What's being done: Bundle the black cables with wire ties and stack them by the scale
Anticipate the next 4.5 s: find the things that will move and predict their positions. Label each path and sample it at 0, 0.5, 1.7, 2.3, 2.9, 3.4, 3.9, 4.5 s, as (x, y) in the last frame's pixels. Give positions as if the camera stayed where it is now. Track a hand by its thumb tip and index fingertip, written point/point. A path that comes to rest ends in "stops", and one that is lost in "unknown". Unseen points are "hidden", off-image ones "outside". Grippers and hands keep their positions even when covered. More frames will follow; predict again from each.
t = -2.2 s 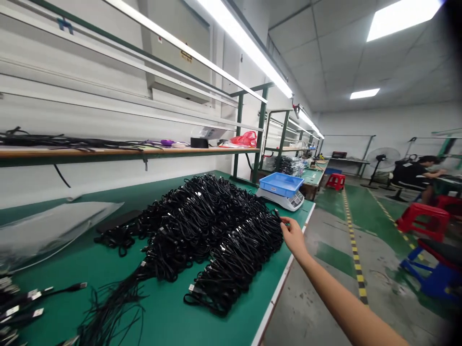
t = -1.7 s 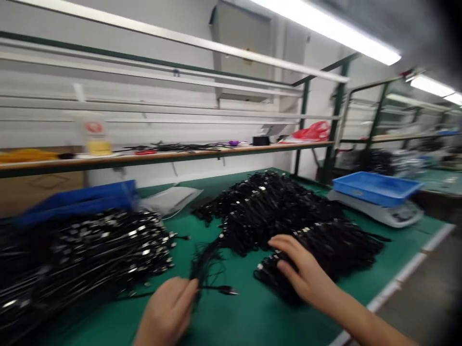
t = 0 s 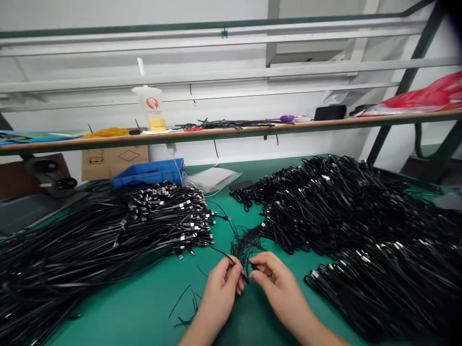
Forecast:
black USB cable: (230, 258) (226, 257) (235, 251) (239, 266) (240, 268) (242, 274) (246, 270) (249, 273)
left hand: (242, 261)/(242, 273) (249, 266)/(245, 267) (216, 248)/(211, 256) (235, 259)/(234, 267) (242, 265)/(239, 264) (244, 268)/(243, 275) (242, 278)/(238, 255) (242, 275)/(250, 277)
right hand: (252, 271)/(248, 265) (245, 280)/(244, 286) (274, 241)/(274, 236) (257, 269)/(246, 265) (252, 277)/(248, 283) (249, 287)/(255, 283) (251, 276)/(255, 278) (254, 279)/(246, 274)

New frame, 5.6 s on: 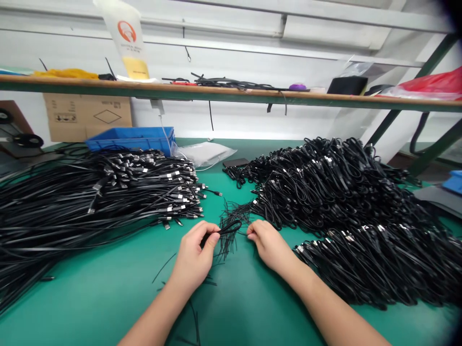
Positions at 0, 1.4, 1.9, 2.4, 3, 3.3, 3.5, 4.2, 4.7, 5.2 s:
black USB cable: (222, 232) (232, 239) (238, 245) (238, 251) (240, 253) (234, 275) (236, 274) (236, 259) (228, 253) (244, 270)
black wire tie: (243, 234) (235, 249) (235, 246) (237, 251) (241, 252) (240, 264) (239, 264) (239, 264) (234, 252) (237, 266)
left hand: (217, 231)/(220, 235) (234, 238)/(232, 241) (238, 244)/(230, 241) (240, 250)/(231, 246) (241, 243)/(239, 245) (244, 253)/(244, 259) (246, 259)/(247, 260) (244, 258)/(234, 261) (233, 248)/(229, 253) (236, 259)/(236, 266)
right hand: (252, 233)/(249, 238) (244, 250)/(235, 252) (242, 255)/(230, 253) (239, 252)/(234, 252) (250, 246)/(241, 255) (244, 258)/(242, 265) (245, 256)/(241, 264) (244, 264)/(239, 272) (245, 255)/(236, 252) (239, 255)/(247, 270)

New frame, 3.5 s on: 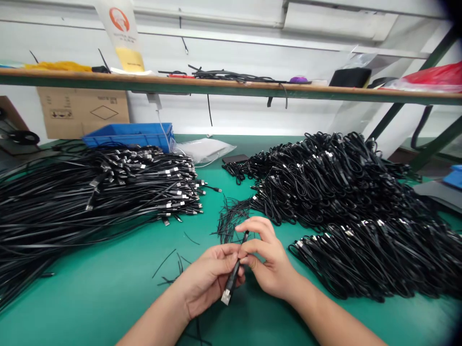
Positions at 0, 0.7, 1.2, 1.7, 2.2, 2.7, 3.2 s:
black USB cable: (235, 269) (236, 255) (228, 249) (243, 266) (237, 251) (232, 247) (234, 251)
black wire tie: (239, 259) (238, 259) (234, 248) (236, 262) (239, 257) (235, 253) (237, 257)
left hand: (246, 255)/(246, 256) (244, 253)/(234, 257) (232, 244)/(228, 249) (235, 254)/(235, 262) (236, 249)/(233, 255) (230, 246)/(229, 252) (240, 248)/(235, 255)
right hand: (245, 252)/(240, 260) (244, 260)/(238, 268) (244, 251)/(236, 248) (238, 250)/(247, 266) (242, 258)/(241, 265) (241, 258)/(237, 258) (239, 253)/(245, 260)

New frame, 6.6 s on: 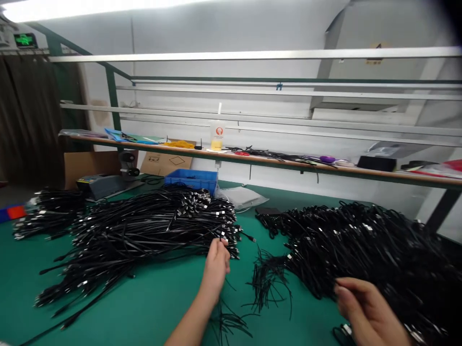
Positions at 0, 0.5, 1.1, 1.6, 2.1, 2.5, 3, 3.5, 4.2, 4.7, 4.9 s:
black USB cable: (282, 261) (258, 250) (262, 242) (260, 256) (253, 265) (262, 262) (279, 287) (271, 278) (269, 278) (277, 282) (278, 285)
left hand: (222, 238)/(227, 246) (268, 269)/(264, 280) (279, 279)/(272, 276) (271, 272)/(267, 279) (235, 241)/(228, 248) (244, 247)/(236, 254) (273, 271)/(267, 282) (273, 271)/(264, 277) (274, 276)/(269, 282) (274, 282)/(263, 249) (269, 284)/(277, 281)
right hand: (338, 289)/(334, 280) (280, 288)/(273, 283) (272, 290)/(270, 300) (270, 294)/(263, 292) (278, 288)/(269, 279) (304, 268)/(302, 262) (298, 270)/(288, 267) (283, 286)/(279, 286) (276, 284)/(272, 285) (285, 285)/(286, 290) (285, 289)/(284, 292)

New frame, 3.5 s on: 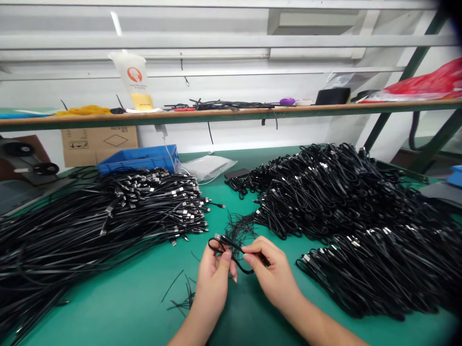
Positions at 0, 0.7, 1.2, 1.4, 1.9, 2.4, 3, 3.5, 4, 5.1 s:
black USB cable: (232, 252) (229, 254) (240, 253) (241, 255) (224, 242) (223, 243) (236, 250) (235, 250) (239, 259) (244, 272)
black wire tie: hidden hidden hidden hidden hidden (260, 258) (246, 255) (242, 257) (237, 258) (244, 269)
left hand: (232, 246)/(226, 252) (234, 251)/(231, 256) (236, 255)/(220, 224) (232, 257)/(240, 251) (217, 244)/(222, 245) (218, 245)/(220, 243) (239, 252)/(236, 249) (241, 253)/(238, 255) (245, 262)/(243, 266) (245, 267)/(243, 263)
right hand: (246, 254)/(242, 256) (236, 259)/(234, 258) (247, 254)/(249, 257) (248, 257)/(247, 260) (257, 240)/(253, 238) (266, 250)/(263, 260) (252, 247)/(248, 249) (249, 254)/(243, 256) (248, 264)/(238, 258) (252, 264)/(246, 269)

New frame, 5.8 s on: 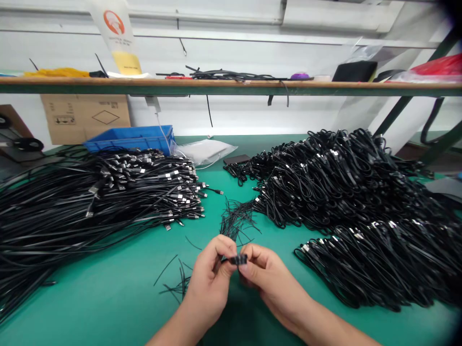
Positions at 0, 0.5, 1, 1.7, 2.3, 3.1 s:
black USB cable: (238, 260) (235, 256) (240, 258) (239, 254) (235, 249) (237, 270)
left hand: (238, 256)/(233, 265) (243, 254)/(233, 258) (234, 255)/(232, 263) (232, 254)/(232, 266) (234, 251)/(227, 257) (246, 267)/(248, 256)
right hand: (238, 261)/(246, 270) (243, 266)/(240, 270) (236, 253)/(245, 267) (239, 261)/(246, 275) (243, 263)/(239, 271) (241, 272)/(229, 263)

